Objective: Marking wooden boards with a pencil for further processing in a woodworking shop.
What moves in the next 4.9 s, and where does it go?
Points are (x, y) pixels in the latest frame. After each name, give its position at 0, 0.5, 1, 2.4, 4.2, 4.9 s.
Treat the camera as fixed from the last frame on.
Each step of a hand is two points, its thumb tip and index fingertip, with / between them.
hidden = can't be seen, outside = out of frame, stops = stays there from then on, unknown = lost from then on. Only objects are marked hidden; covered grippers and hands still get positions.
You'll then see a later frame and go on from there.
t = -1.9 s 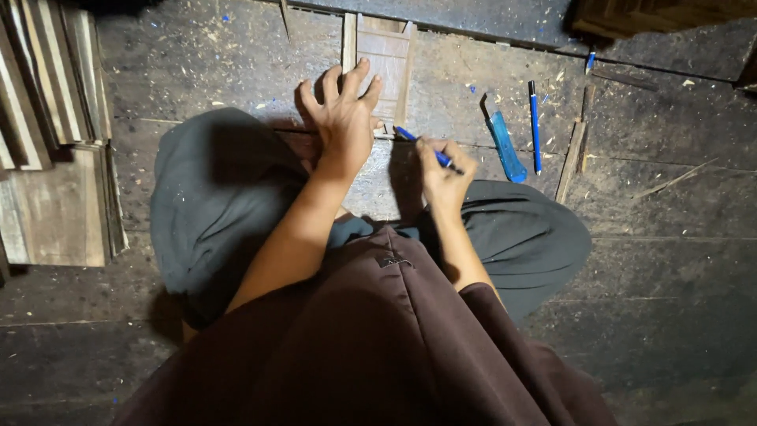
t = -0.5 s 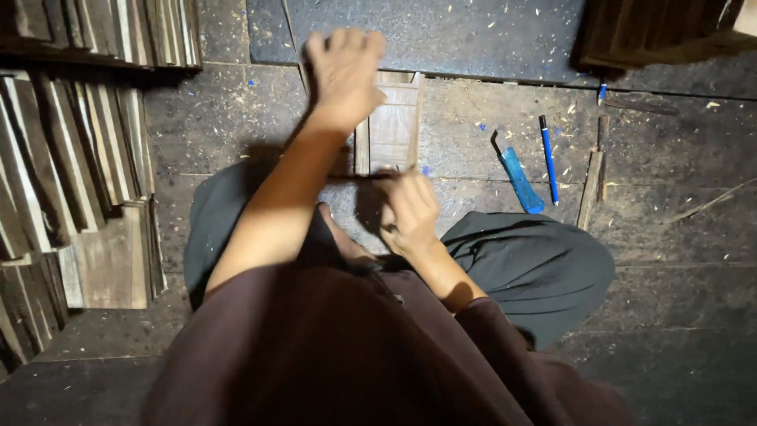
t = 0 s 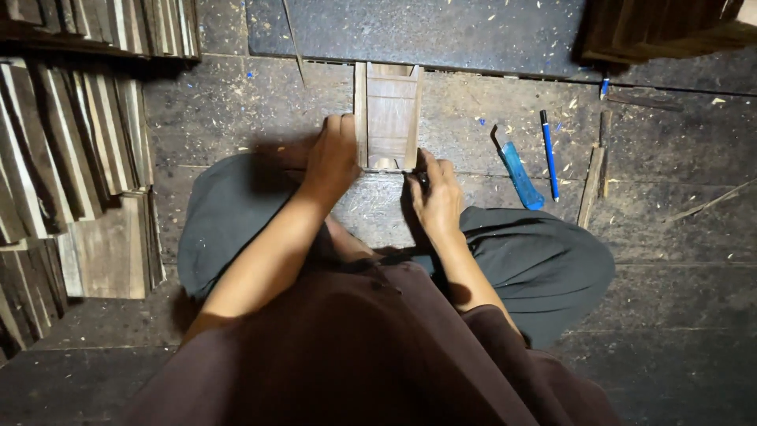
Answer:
blue mechanical pencil: (422, 179) (425, 175) (455, 187) (382, 132) (411, 193) (438, 104)
left hand: (352, 163)/(350, 128) (367, 174)/(359, 123) (356, 130)/(347, 97) (386, 64)/outside unknown
right hand: (411, 179)/(422, 152) (420, 170)/(423, 151) (448, 162)/(440, 151) (371, 153)/(370, 138) (403, 187)/(398, 182) (428, 102)/(435, 98)

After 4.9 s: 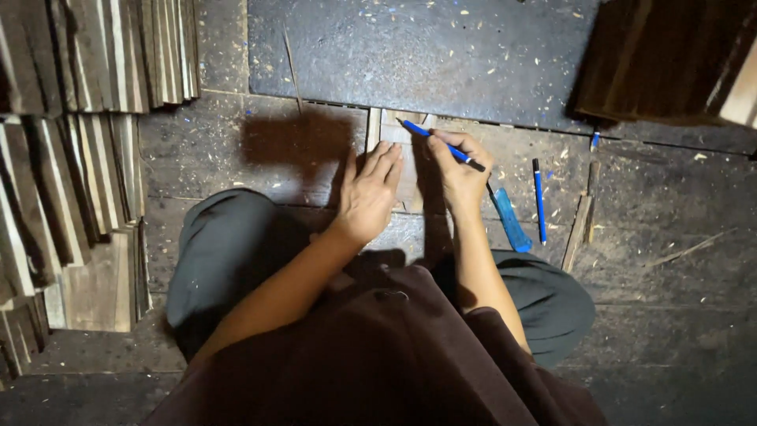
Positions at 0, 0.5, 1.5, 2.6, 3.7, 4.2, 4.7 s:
blue mechanical pencil: (441, 144) (429, 132) (419, 103) (447, 89) (450, 157) (415, 220) (396, 231)
left hand: (398, 202)/(401, 159) (392, 207)/(398, 162) (385, 188)/(392, 146) (391, 186)/(395, 145) (390, 176)/(394, 139) (399, 144)/(409, 123) (404, 137)/(405, 119)
right hand: (431, 142)/(438, 139) (413, 132)/(417, 129) (428, 115)/(426, 102) (434, 95)/(436, 87) (439, 158)/(442, 154) (408, 217)/(411, 212) (390, 229)/(391, 227)

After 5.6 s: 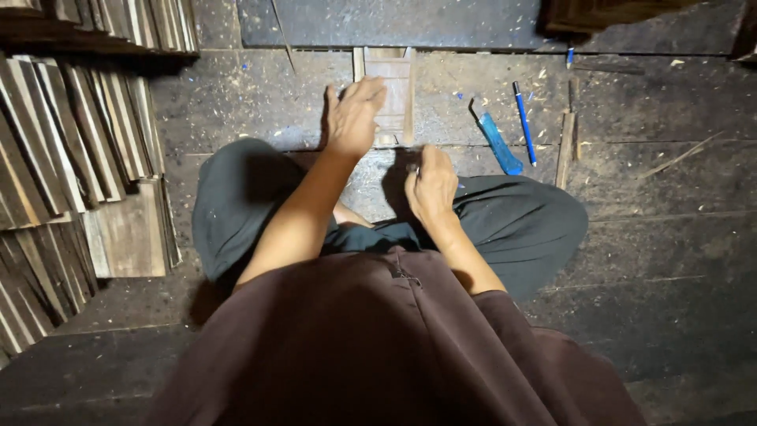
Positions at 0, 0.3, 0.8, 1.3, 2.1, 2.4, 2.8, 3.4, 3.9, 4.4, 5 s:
blue mechanical pencil: (414, 170) (410, 154) (426, 149) (434, 151) (436, 142) (437, 143) (444, 149) (639, 9) (542, 82) (417, 185) (409, 204)
thin notched template: (390, 96) (389, 105) (429, 116) (426, 122) stops
pale grey-brown wooden board: (384, 96) (384, 96) (371, 91) (305, 127) (90, 250) (101, 235) stops
golden wooden board with dark streak: outside outside outside outside outside outside outside outside outside (335, 142) (336, 152)
left hand: (381, 109)/(381, 84) (362, 132)/(353, 103) (412, 121)/(358, 73) (350, 163)/(295, 86) (184, 236)/(147, 214) (180, 214)/(148, 197) (179, 208)/(159, 197) (303, 177)/(302, 157) (333, 153)/(324, 126) (351, 144)/(331, 110) (356, 154)/(335, 116)
right hand: (417, 167)/(418, 153) (370, 144)/(403, 103) (408, 153)/(437, 130) (414, 146)/(442, 125) (421, 146)/(449, 126) (421, 148)/(449, 128) (425, 149)/(453, 133) outside (497, 56)/(564, 49) (371, 197)/(434, 147) (389, 179)/(405, 186)

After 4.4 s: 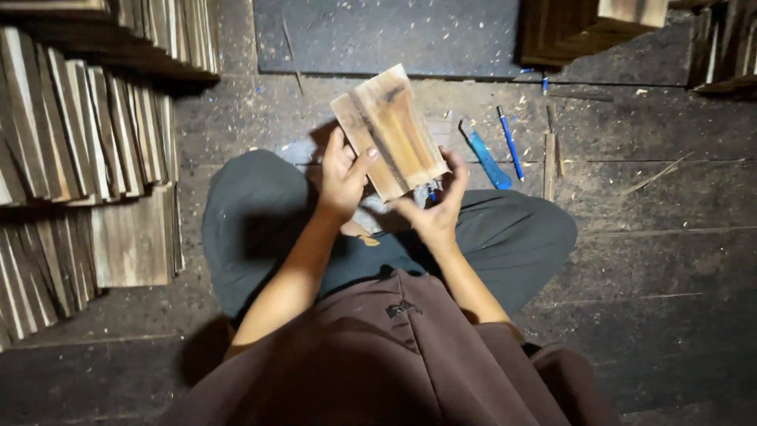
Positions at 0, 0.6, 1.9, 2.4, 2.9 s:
blue mechanical pencil: (434, 189) (424, 208) (433, 181) (428, 201) (462, 166)
golden wooden board with dark streak: (389, 133) (388, 144) (379, 157) (381, 148) (392, 147)
left hand: (372, 150)/(354, 119) (376, 160)/(358, 124) (359, 164)/(334, 142) (368, 174)/(345, 129) (371, 167)/(375, 156)
right hand: (390, 200)/(451, 155) (406, 185)/(421, 191) (401, 182)/(413, 157) (421, 192)/(421, 169) (454, 147)/(435, 135)

